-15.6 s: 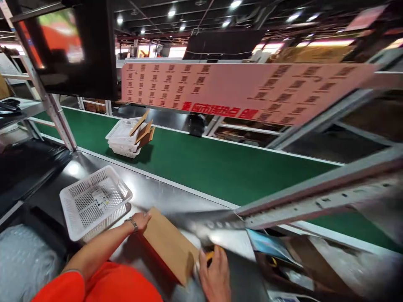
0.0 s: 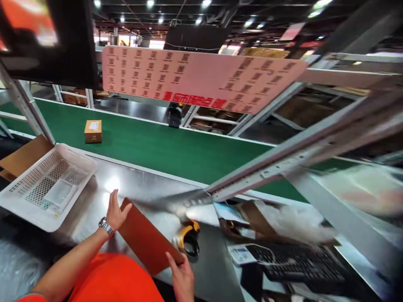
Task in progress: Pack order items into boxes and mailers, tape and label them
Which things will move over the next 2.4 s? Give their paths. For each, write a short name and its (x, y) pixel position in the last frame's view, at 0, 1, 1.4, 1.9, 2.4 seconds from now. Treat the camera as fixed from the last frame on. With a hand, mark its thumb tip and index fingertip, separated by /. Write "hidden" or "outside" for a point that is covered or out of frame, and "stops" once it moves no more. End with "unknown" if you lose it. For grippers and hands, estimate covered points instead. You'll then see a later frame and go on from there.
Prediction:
plain brown cardboard box: (149, 238) (146, 222) (143, 230) (141, 232) (141, 233)
left hand: (130, 204)/(122, 191) (134, 206)/(132, 197) (136, 236)/(131, 225) (137, 226)/(122, 202) (136, 216)/(133, 212)
right hand: (167, 250)/(171, 250) (164, 244)/(161, 218) (150, 227)/(158, 219) (162, 228)/(158, 224) (161, 234)/(159, 226)

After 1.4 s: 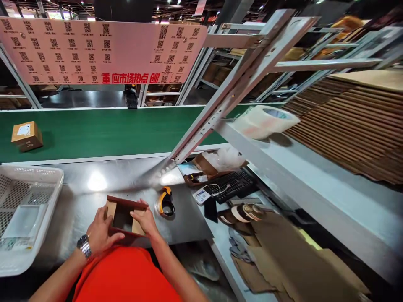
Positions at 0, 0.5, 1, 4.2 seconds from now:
left hand: (120, 228)/(115, 219) (121, 217)/(102, 200) (116, 209)/(114, 206) unknown
right hand: (131, 212)/(137, 201) (141, 209)/(138, 205) (142, 213)/(140, 206) unknown

